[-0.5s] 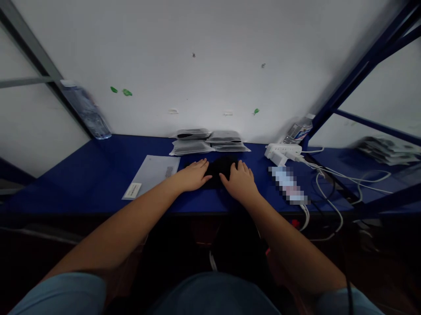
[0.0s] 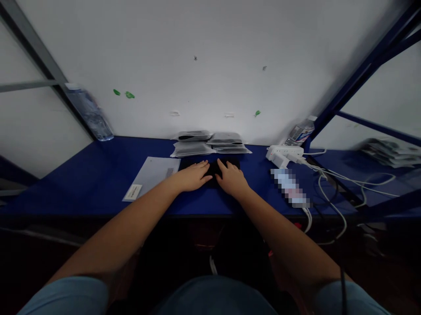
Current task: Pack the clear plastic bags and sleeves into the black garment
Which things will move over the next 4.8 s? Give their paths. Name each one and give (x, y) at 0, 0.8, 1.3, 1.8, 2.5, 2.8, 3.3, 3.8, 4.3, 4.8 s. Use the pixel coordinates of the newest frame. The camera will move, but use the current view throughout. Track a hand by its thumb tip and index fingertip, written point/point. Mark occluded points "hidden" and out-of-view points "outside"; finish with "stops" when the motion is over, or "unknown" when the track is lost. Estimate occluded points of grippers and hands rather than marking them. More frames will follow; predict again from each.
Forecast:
black garment: (213, 171) (221, 172) (218, 171) (218, 170) (217, 170) (217, 170) (216, 170) (218, 171) (219, 183) (216, 180)
left hand: (207, 177)/(209, 165) (208, 178)/(209, 166) (207, 176)/(208, 164) (204, 174)/(203, 161) (204, 163)/(207, 154) (201, 163)/(205, 157) (202, 162)/(204, 162) (200, 169)/(199, 171) (207, 174)/(204, 179) (206, 176)/(203, 165)
right hand: (216, 175)/(218, 160) (258, 173)/(255, 163) (230, 174)/(230, 164) (224, 162)/(225, 160) (230, 163)/(226, 164) (229, 165)/(224, 165) (230, 165)/(224, 164) (233, 172)/(226, 169) (233, 183)/(233, 183) (224, 175)/(236, 162)

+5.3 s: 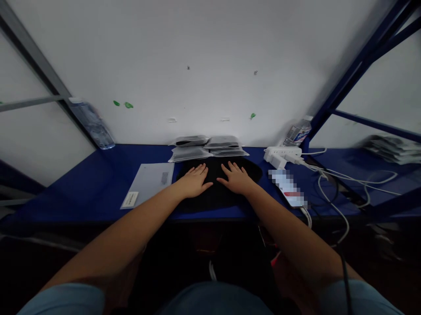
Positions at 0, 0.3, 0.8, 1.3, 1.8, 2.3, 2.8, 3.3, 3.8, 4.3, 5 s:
frosted plastic bag: (191, 155) (191, 155) (191, 155) (191, 155) (192, 153) (193, 151) (196, 152) (196, 153) (205, 156) (206, 160) (204, 159)
left hand: (212, 183)/(210, 169) (212, 184)/(211, 170) (211, 185)/(210, 170) (207, 176)/(209, 163) (181, 162)/(185, 150) (179, 154)/(183, 148) (181, 154)/(186, 147) (184, 159)/(188, 151) (196, 161)/(202, 153) (194, 167)/(198, 153) (193, 162)/(204, 153)

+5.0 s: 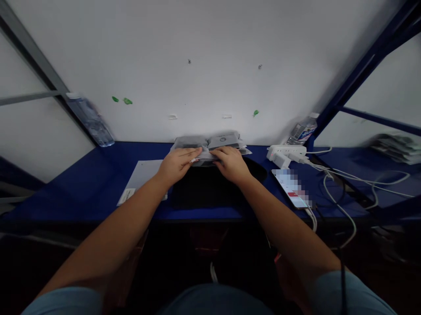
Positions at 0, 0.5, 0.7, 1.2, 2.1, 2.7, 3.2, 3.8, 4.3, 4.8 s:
frosted plastic bag: (205, 157) (206, 163) (205, 163) (205, 165) (206, 159) (206, 158) (206, 159) (206, 159) (203, 166) (201, 160)
left hand: (194, 160)/(205, 151) (203, 168)/(211, 157) (203, 170)/(214, 161) (200, 170)/(215, 160) (205, 169)/(210, 157) (198, 161)/(206, 154) (197, 162)/(207, 153) (193, 159)/(201, 149) (202, 169)/(208, 154) (211, 180)/(220, 164)
right hand: (216, 161)/(209, 154) (208, 169)/(206, 163) (205, 171)/(202, 170) (204, 171)/(203, 169) (208, 163)/(205, 162) (212, 157)/(210, 159) (213, 157)/(211, 159) (228, 153)/(226, 154) (210, 167)/(203, 162) (207, 179)/(201, 167)

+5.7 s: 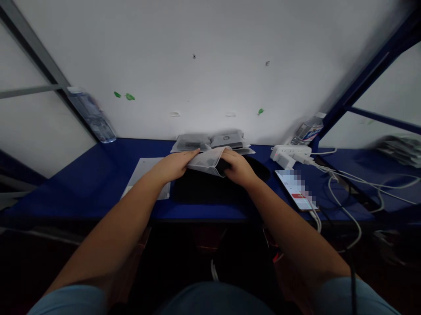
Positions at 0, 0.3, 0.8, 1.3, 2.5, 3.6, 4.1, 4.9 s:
black garment: (222, 166) (221, 165) (220, 164) (215, 156) (202, 170) (204, 175) (206, 176) (199, 176)
frosted plastic bag: (205, 161) (202, 159) (200, 159) (175, 153) (153, 180) (145, 174) stops
left hand: (185, 164)/(201, 149) (181, 160)/(195, 145) (184, 163)/(198, 151) (166, 154)/(176, 147) (154, 175)/(164, 157) (188, 168)/(196, 162) (195, 178)/(198, 168) (183, 169)/(193, 159)
right hand: (228, 169)/(209, 157) (228, 167)/(212, 158) (227, 165)/(214, 158) (226, 160)/(226, 148) (215, 175)/(199, 172) (230, 184)/(211, 170) (214, 175)/(213, 169) (195, 192)/(196, 166)

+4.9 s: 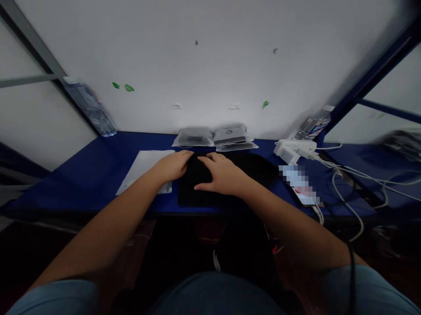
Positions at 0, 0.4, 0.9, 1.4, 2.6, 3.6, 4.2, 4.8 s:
black garment: (201, 171) (196, 172) (195, 174) (196, 173) (216, 174) (216, 174) stops
left hand: (185, 163)/(195, 154) (188, 162)/(195, 154) (188, 165)/(195, 152) (189, 162)/(194, 150) (198, 165)/(200, 160) (198, 163)/(203, 157) (200, 171)/(206, 163) (199, 170)/(205, 162)
right hand: (198, 187)/(198, 160) (193, 185)/(191, 164) (197, 174)/(185, 169) (201, 162)/(199, 157) (243, 168)/(251, 164) (240, 168)/(238, 159) (233, 168)/(229, 161) (246, 167)/(244, 153)

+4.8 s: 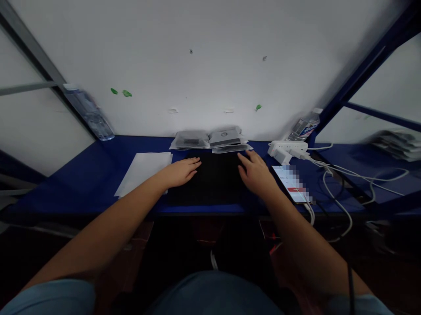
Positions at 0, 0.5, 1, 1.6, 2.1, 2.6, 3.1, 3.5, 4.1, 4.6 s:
left hand: (195, 172)/(202, 164) (195, 171)/(201, 163) (193, 166)/(195, 157) (186, 161)/(189, 160) (184, 158)/(189, 156) (172, 182)/(177, 186) (194, 161)/(193, 161) (191, 147)/(189, 143) (211, 177)/(208, 164) (209, 174)/(210, 162)
right hand: (240, 168)/(238, 154) (232, 175)/(232, 162) (233, 167)/(234, 160) (239, 164)/(237, 160) (245, 165)/(243, 163) (239, 201)/(238, 195) (239, 164)/(236, 162) (239, 147)/(237, 141) (220, 176)/(221, 163) (220, 174)/(222, 161)

